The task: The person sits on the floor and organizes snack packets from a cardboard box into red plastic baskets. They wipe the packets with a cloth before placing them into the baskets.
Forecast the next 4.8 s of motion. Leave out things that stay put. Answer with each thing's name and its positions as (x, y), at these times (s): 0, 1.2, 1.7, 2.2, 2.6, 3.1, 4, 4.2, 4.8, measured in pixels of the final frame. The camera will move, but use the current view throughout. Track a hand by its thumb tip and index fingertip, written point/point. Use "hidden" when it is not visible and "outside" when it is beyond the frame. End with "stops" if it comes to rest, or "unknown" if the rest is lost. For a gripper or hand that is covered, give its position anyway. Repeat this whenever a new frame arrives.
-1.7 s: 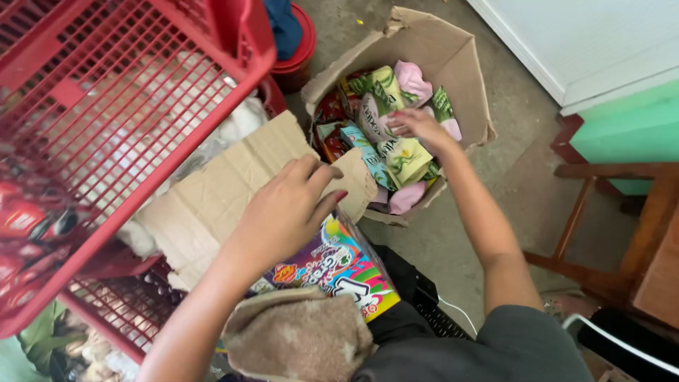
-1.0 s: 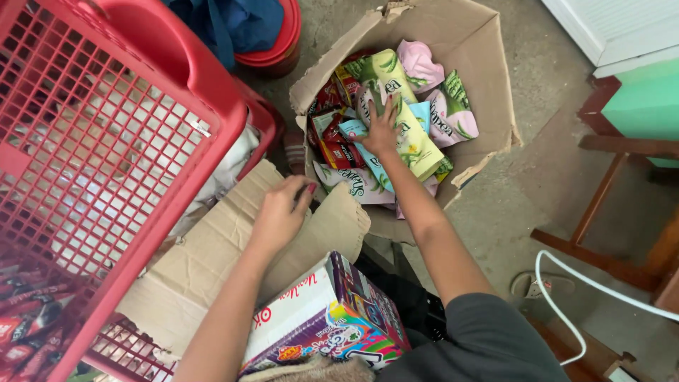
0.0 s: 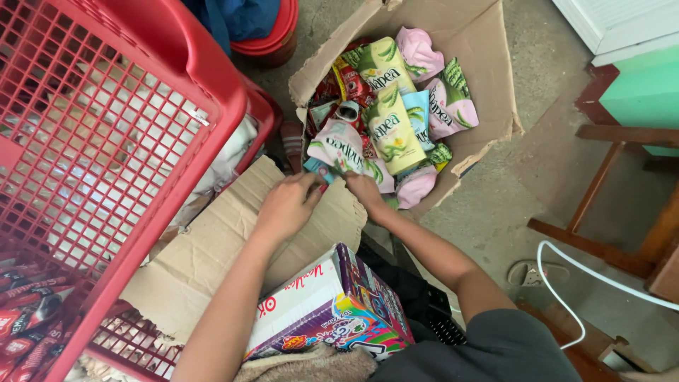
yellow-green Snapea packet: (393, 133) (385, 177) (375, 146) (329, 140) (339, 131) stops
yellow-green Snapea packet: (382, 67) (382, 67) (382, 67) (382, 67) (382, 67) (377, 73) (367, 87) (390, 70) (390, 70)
pink Snapea packet: (339, 146) (354, 109) (354, 109) (354, 109) (354, 109) (354, 109) (379, 130) (379, 169) (376, 165)
light blue Snapea packet: (321, 170) (344, 139) stops
light blue Snapea packet: (417, 117) (413, 148) (393, 135) (353, 145) (378, 127) (407, 147) stops
left hand: (321, 193)/(319, 184) (330, 200)/(325, 197) (329, 206)/(326, 199) (326, 201)/(326, 190) (326, 200)/(325, 191) (323, 197)/(321, 189) (322, 193)/(321, 183) (324, 190)/(321, 184) (327, 187)/(325, 180)
right hand: (347, 184)/(348, 180) (376, 166)/(409, 145) (386, 157)/(393, 145) (348, 174)/(349, 175) (360, 148)/(361, 139) (410, 84)/(430, 50) (369, 175)/(364, 164) (371, 213)/(369, 202) (482, 54)/(519, 38)

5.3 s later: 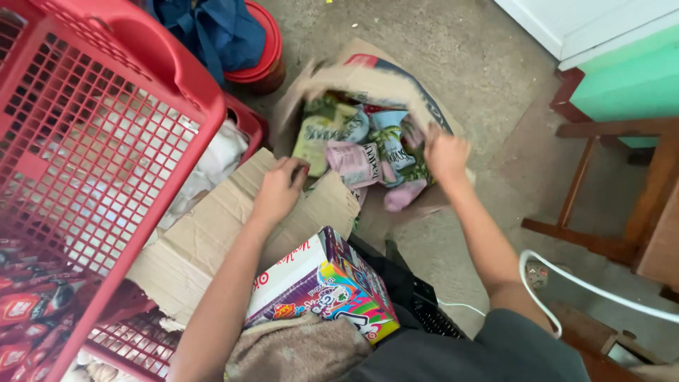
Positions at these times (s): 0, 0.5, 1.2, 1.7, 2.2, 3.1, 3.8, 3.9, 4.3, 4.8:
large brown cardboard box: (371, 127) (382, 136) (388, 137) (384, 147) (384, 135) (385, 117) (379, 108) (376, 109) (373, 95) (375, 107)
red Nescafe sachet pack: (393, 135) (393, 135) (393, 135) (393, 135) (414, 126) (413, 127) (404, 143) (404, 145) (403, 137) (398, 177)
left hand: (304, 171)/(305, 165) (307, 174)/(301, 147) (336, 105)/(337, 101) (334, 117)/(335, 113) (338, 123)/(338, 124) (332, 112)/(335, 111) (329, 116)/(332, 114) stops
right hand: (439, 127)/(440, 126) (439, 141)/(437, 134) (412, 164)/(410, 155) (361, 243)/(356, 236) (387, 141)/(412, 124) (394, 145)/(416, 130) (410, 135)/(411, 109) (409, 137)/(412, 111) (406, 139)/(410, 119) (394, 211)/(395, 210)

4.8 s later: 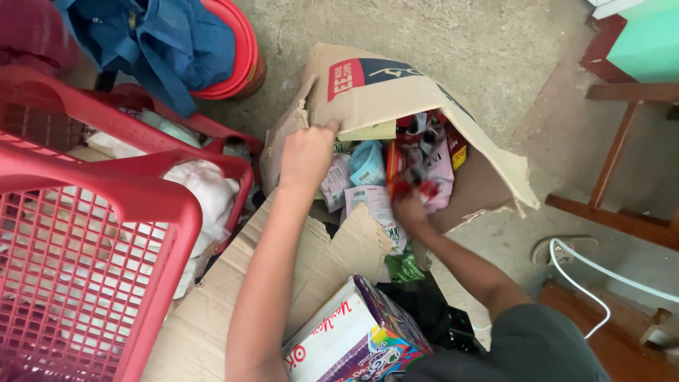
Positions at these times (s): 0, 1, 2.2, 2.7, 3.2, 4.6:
large brown cardboard box: (390, 143) (397, 137) (375, 129) (377, 119) (375, 121) (396, 99)
left hand: (325, 138)/(329, 130) (325, 128)/(331, 123) (320, 118)/(321, 112) (320, 117)/(321, 109) (320, 116)/(320, 110) (249, 330)/(248, 308)
right hand: (399, 205)/(400, 204) (391, 129)/(393, 120) (410, 130)/(400, 113) (399, 112)/(416, 89) (410, 114)/(409, 109) (370, 163)/(375, 155)

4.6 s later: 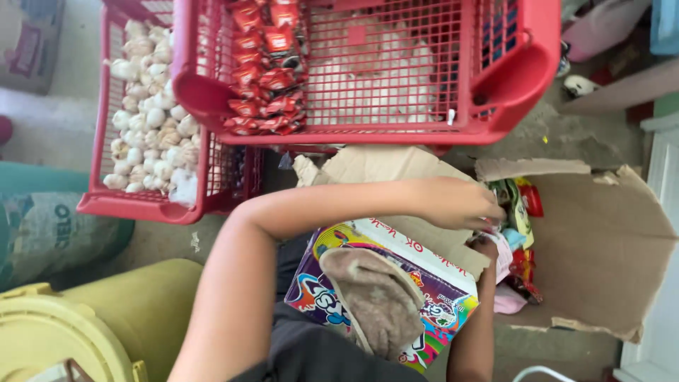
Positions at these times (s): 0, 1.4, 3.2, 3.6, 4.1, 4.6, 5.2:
red plastic basket with coffee sachets: (363, 64) (344, 50) (360, 33) (338, 32) (331, 29) (331, 29) (327, 34)
left hand: (487, 233)/(490, 225) (161, 23)/(164, 38) outside outside outside stops
right hand: (464, 246)/(468, 247) (539, 36)/(554, 19) (574, 19)/(589, 1) (550, 32)/(562, 21) (545, 25)/(561, 18) (553, 24)/(566, 14) (547, 30)/(558, 18)

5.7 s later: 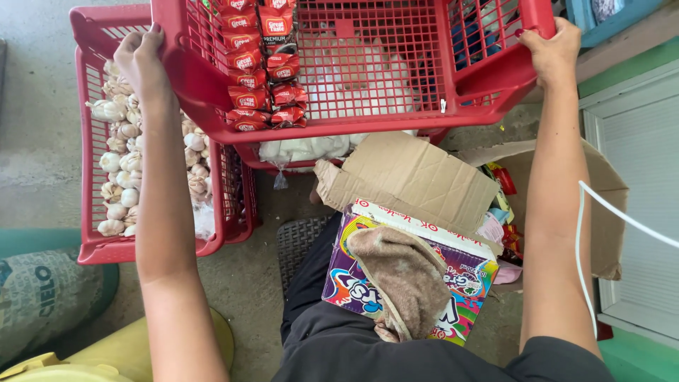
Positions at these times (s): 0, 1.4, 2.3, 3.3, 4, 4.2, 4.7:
red plastic basket with coffee sachets: (350, 55) (351, 56) (380, 51) (382, 43) stops
left hand: (154, 30)/(157, 48) (154, 31)/(157, 46) (187, 33)/(196, 36) (182, 26)/(192, 33) (186, 21)/(196, 28) (181, 18)/(191, 24) (184, 26)/(194, 29)
right hand: (521, 37)/(532, 24) (522, 37)/(532, 25) (545, 33)/outside (545, 25)/(556, 10) (557, 27)/(557, 25) (551, 33)/(564, 12) (553, 34)/outside

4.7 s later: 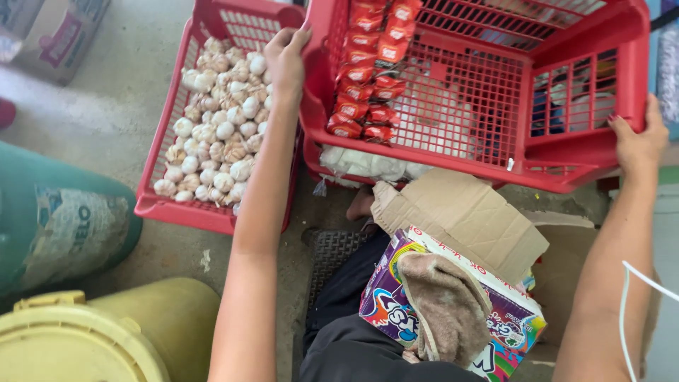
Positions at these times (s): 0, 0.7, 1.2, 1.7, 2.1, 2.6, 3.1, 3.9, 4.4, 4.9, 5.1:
red plastic basket with coffee sachets: (462, 93) (439, 80) (437, 89) stops
row of red coffee sachets: (390, 72) (390, 72) (390, 72) (385, 75) (389, 81) (382, 69) (393, 49) (385, 45) stops
row of red coffee sachets: (356, 70) (356, 70) (345, 58) (342, 57) (355, 60) (361, 60) (364, 44) stops
left hand: (304, 32)/(309, 37) (291, 10)/outside (358, 132)/(363, 119) (365, 98)/(368, 94) (370, 101)/(377, 93) (369, 90)/(377, 69) (403, 59)/(412, 48) (395, 72)/(397, 43) (390, 75)/(398, 45) (387, 70)/(394, 35) (408, 65)/(405, 45)
right hand: (617, 124)/(649, 97) (653, 125)/outside (552, 168)/(545, 163) (479, 162)/(476, 154) (377, 144)/(406, 95) (354, 129)/(391, 89) (357, 120)/(393, 81) (355, 109)/(367, 87) (351, 116)/(364, 97) (354, 111)/(365, 95) (355, 111)/(367, 91)

